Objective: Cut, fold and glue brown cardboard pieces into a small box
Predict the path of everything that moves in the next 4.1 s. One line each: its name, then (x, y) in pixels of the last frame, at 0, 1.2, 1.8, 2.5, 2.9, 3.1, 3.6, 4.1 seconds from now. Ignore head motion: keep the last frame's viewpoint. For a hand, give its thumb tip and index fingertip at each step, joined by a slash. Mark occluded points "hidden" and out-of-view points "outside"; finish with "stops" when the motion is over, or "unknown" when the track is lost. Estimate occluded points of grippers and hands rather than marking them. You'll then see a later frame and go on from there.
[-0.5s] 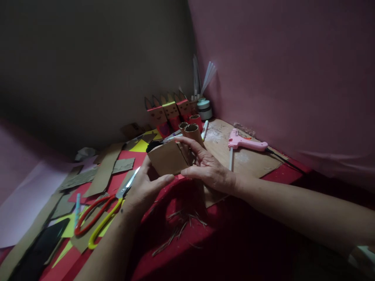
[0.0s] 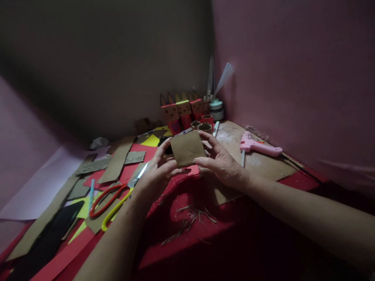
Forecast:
left hand: (181, 158)/(174, 139) (188, 162)/(180, 150) (184, 160)/(179, 148) (186, 158)/(178, 150) (184, 159)/(178, 134) (183, 158)/(177, 135) (183, 157)/(177, 137) (179, 156)/(168, 136)
right hand: (194, 161)/(195, 133) (190, 162)/(194, 136) (191, 159)/(196, 135) (192, 161)/(196, 135) (193, 171)/(195, 135) (192, 171)/(195, 136) (189, 171)/(189, 133) (188, 171)/(197, 126)

